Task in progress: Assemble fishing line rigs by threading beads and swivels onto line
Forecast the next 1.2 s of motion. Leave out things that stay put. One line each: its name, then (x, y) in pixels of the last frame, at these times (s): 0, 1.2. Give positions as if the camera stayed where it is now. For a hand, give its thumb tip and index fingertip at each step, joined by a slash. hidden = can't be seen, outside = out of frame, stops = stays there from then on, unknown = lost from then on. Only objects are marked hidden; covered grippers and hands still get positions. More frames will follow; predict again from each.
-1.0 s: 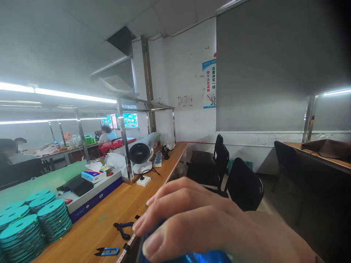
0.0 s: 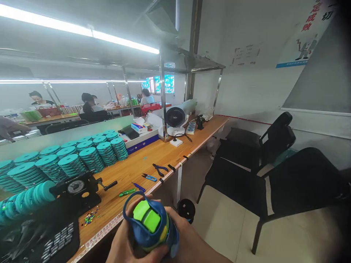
blue and green bottle lid: (149, 221) (161, 221)
left hand: (165, 240)/(150, 201) (164, 234)/(135, 181)
right hand: outside/(153, 216) (152, 262)/(153, 213)

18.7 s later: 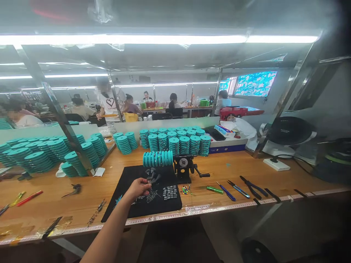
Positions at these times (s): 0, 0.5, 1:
small dark coiled line rig: (150, 180) (149, 179) (144, 230)
left hand: (152, 182)/(152, 183) (150, 180)/(151, 182) (153, 231)/(152, 237)

